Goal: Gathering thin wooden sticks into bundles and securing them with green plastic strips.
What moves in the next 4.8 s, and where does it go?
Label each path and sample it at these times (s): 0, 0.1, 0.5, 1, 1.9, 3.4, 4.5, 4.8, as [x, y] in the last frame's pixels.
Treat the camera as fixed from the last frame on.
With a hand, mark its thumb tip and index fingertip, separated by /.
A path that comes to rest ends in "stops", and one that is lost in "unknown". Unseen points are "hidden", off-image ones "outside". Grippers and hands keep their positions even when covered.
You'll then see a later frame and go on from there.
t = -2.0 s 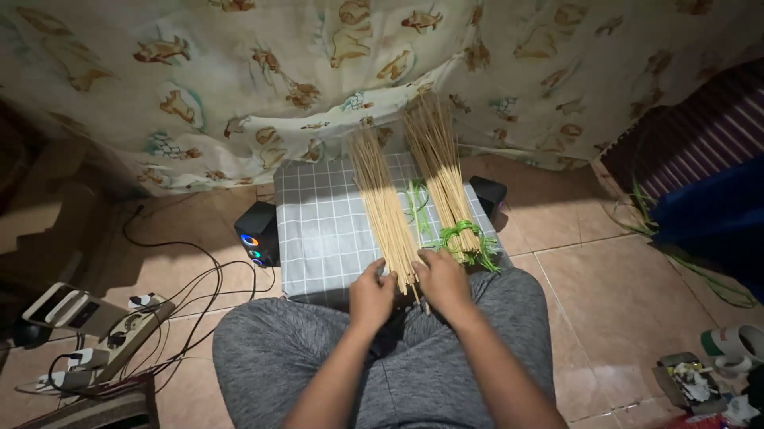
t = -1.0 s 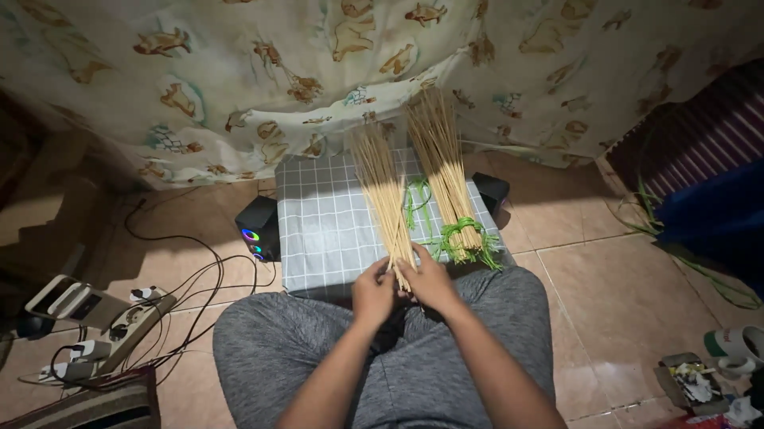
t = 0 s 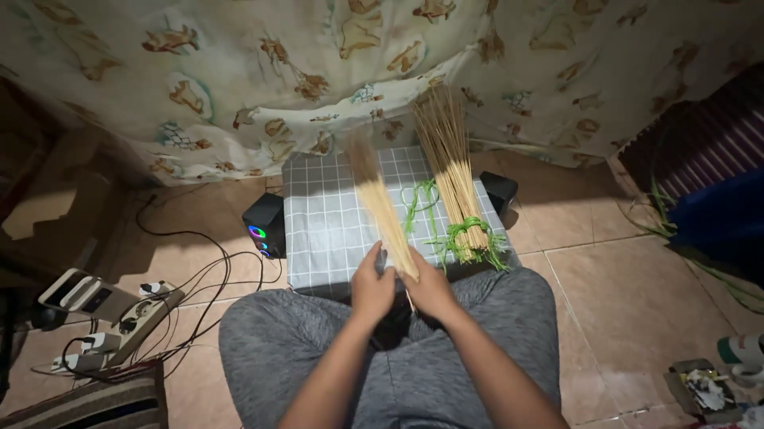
bundle of thin wooden sticks: [380, 210] [377, 218] [374, 221] [372, 229] [382, 211] [307, 134] [262, 194] [241, 187]
green plastic strip: [417, 205] [417, 205] [417, 205] [417, 205] [417, 205] [417, 205] [391, 242] [401, 244]
left hand: [389, 274]/[380, 247] [390, 276]/[381, 249] [390, 273]/[380, 269] [376, 268]/[368, 260] [373, 257]/[377, 249] [367, 214]/[375, 222] [328, 220]/[335, 224] [323, 218]/[331, 221]
right hand: [398, 274]/[406, 249] [401, 283]/[404, 254] [394, 294]/[399, 263] [388, 275]/[395, 256] [399, 264]/[399, 241] [406, 268]/[407, 252] [714, 296]/[724, 291] [733, 314]/[742, 320]

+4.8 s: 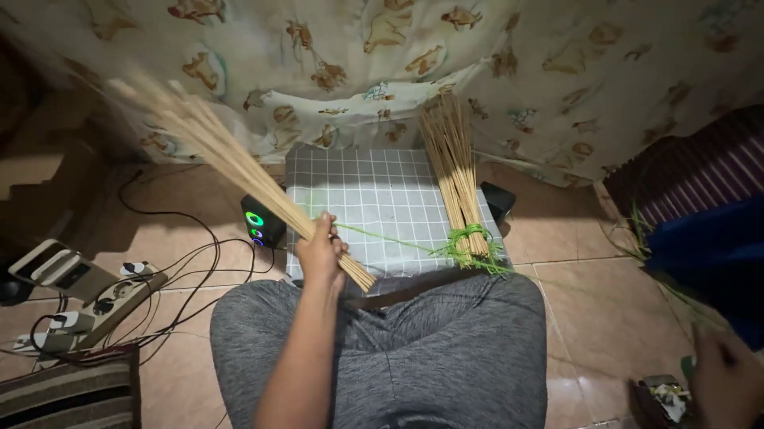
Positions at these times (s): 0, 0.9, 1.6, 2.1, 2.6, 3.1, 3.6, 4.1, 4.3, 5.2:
bundle of thin wooden sticks: [245, 176] [290, 132] [323, 132] [321, 154] [183, 239] [385, 266] [299, 316] [193, 209] [219, 219] [224, 218]
green plastic strip: [406, 244] [389, 234] [493, 308] [497, 309] [488, 308] [467, 199] [452, 251] [420, 244] [450, 270] [454, 286]
left hand: [325, 215]/[332, 219] [365, 191]/[375, 203] [393, 216]/[401, 216] [398, 215]/[347, 166] [343, 294]/[337, 284] [382, 291]/[370, 287] [398, 274]/[393, 273] [371, 240]/[362, 244] [404, 271]/[386, 269] [405, 270]/[394, 269]
right hand: [697, 331]/[704, 337] [394, 259]/[392, 224] [368, 292]/[369, 286] [382, 271]/[388, 275] [381, 282]/[377, 281] [446, 234]/[453, 208] [393, 265]/[389, 258] [461, 286]/[462, 292] [462, 235]/[450, 226] [473, 264]/[464, 255]

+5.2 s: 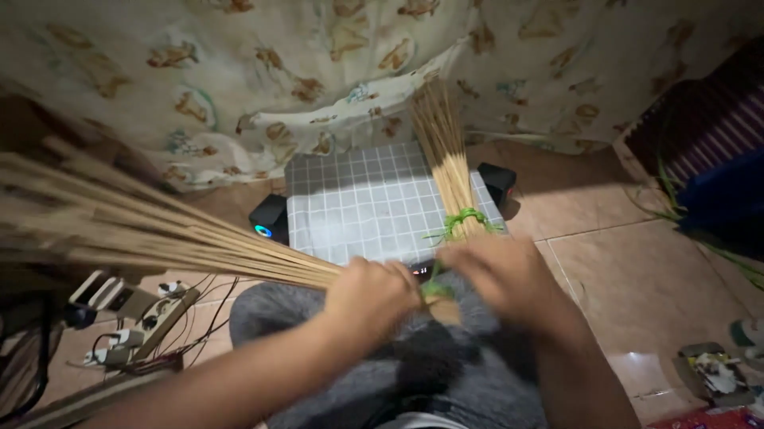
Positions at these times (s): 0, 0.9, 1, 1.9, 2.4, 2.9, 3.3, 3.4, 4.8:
bundle of thin wooden sticks: [227, 248] [265, 270] [237, 256] [206, 266] [216, 303] [257, 323] [355, 332] [362, 320] [384, 321]
green plastic strip: [434, 287] [468, 276] [428, 243] [382, 236] [381, 246] [398, 292] [395, 244] [402, 257] [410, 249]
left hand: [396, 277]/[385, 277] [420, 272]/[418, 272] [400, 240]/[390, 235] [348, 230]/[352, 209] [346, 249]/[349, 249] [399, 314]/[372, 297] [399, 257]/[399, 278] [387, 240]/[405, 256] [405, 239]/[406, 234]
right hand: [449, 264]/[442, 256] [452, 235]/[440, 228] [447, 307]/[437, 294] [393, 314]/[393, 319] [392, 272]/[387, 288] [402, 267]/[403, 278] [413, 266]/[409, 281] [427, 259]/[424, 278] [408, 246]/[408, 233]

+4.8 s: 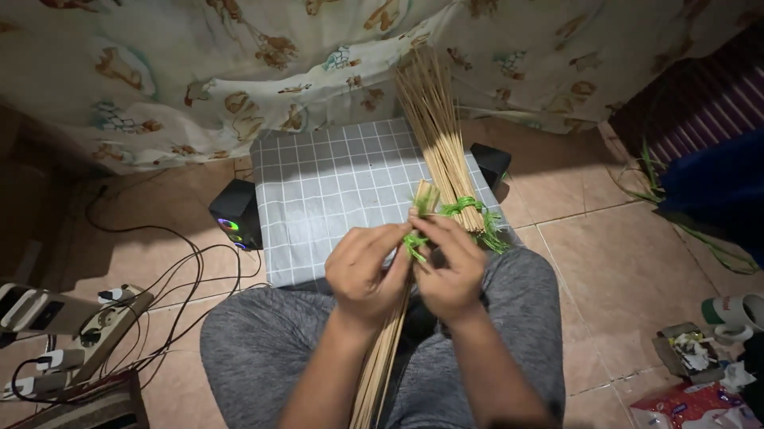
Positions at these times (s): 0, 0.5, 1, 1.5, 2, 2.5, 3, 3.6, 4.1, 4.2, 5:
bundle of thin wooden sticks: [387, 337] [382, 351] [388, 317] [388, 310] [382, 316] [390, 334] [383, 336] [396, 342] [383, 347] [369, 340] [345, 330]
green plastic strip: [414, 244] [424, 249] [405, 245] [418, 244] [412, 235] [420, 253] [422, 239] [422, 241] [427, 221] [402, 213] [367, 212]
left hand: [410, 234]/[412, 228] [412, 258]/[422, 237] [394, 220]/[399, 225] [400, 208]/[397, 218] [401, 225]/[406, 236] [406, 261]/[421, 241] [412, 255]/[415, 249] [439, 255]/[434, 250] [403, 241]/[408, 233] [380, 234]/[384, 224] [343, 254]/[350, 216]
right hand: [408, 237]/[409, 222] [401, 258]/[415, 225] [411, 229]/[399, 226] [419, 233]/[412, 230] [403, 249]/[403, 250] [438, 253]/[434, 258] [428, 234]/[426, 236] [437, 229]/[436, 232] [441, 230]/[454, 186] [442, 238]/[439, 234] [425, 275]/[430, 275]

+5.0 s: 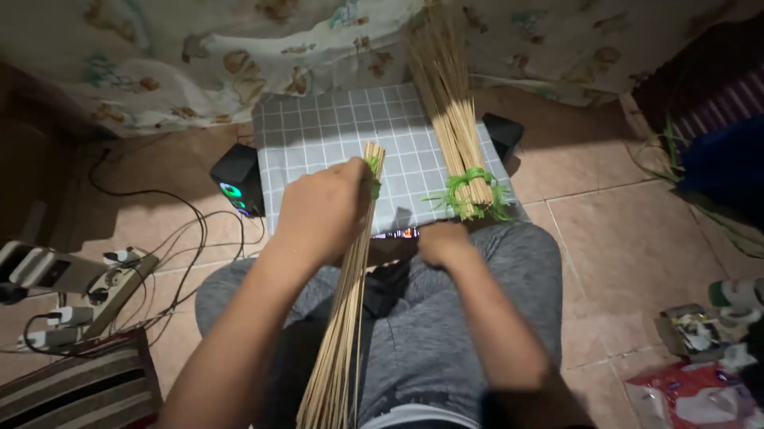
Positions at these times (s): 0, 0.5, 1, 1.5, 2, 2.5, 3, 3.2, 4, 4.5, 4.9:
bundle of thin wooden sticks: [350, 292] [352, 300] [350, 302] [350, 295] [348, 291] [351, 288] [357, 290] [357, 289] [297, 126] [422, 120] [426, 137]
green plastic strip: [374, 176] [382, 181] [377, 183] [375, 184] [378, 184] [380, 184] [383, 200] [384, 195] [442, 238] [429, 200] [438, 192]
left hand: [348, 218]/[357, 181] [363, 195]/[362, 183] [359, 192]/[358, 181] [362, 184]/[358, 180] [376, 187]/[369, 199] [381, 188]/[383, 192] [368, 185]/[367, 189] [358, 183]/[361, 190] [382, 183]/[410, 161] [365, 205]/[353, 190] [345, 190]/[335, 177]
right hand: [429, 246]/[433, 246] [429, 242]/[434, 245] [425, 241]/[432, 242] [414, 252]/[414, 248] [372, 199]/[391, 174] [395, 185]/[391, 184] [414, 194]/[407, 213] [412, 197]/[409, 213] [425, 243]/[420, 207] [428, 197]/[434, 168] [433, 199]/[431, 181]

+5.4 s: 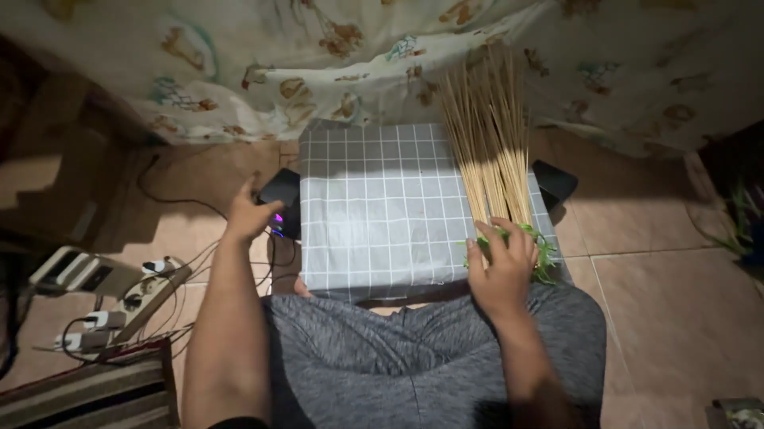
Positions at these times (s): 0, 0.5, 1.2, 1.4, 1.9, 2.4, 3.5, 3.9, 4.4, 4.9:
left hand: [285, 206]/[258, 177] [269, 231]/[258, 233] [280, 237]/[272, 241] [268, 239]/[267, 245] [275, 243]/[267, 246] [273, 234]/[276, 242] [275, 246]/[268, 243] [274, 239]/[262, 244] [281, 230]/[265, 237] [276, 240]/[263, 241]
right hand: [469, 240]/[475, 224] [511, 226]/[513, 216] [530, 226]/[531, 215] [529, 225]/[530, 214] [527, 227]/[526, 214] [527, 226]/[529, 214] [526, 231]/[527, 216] [526, 225]/[527, 214] [522, 225]/[521, 211] [521, 226]/[518, 214]

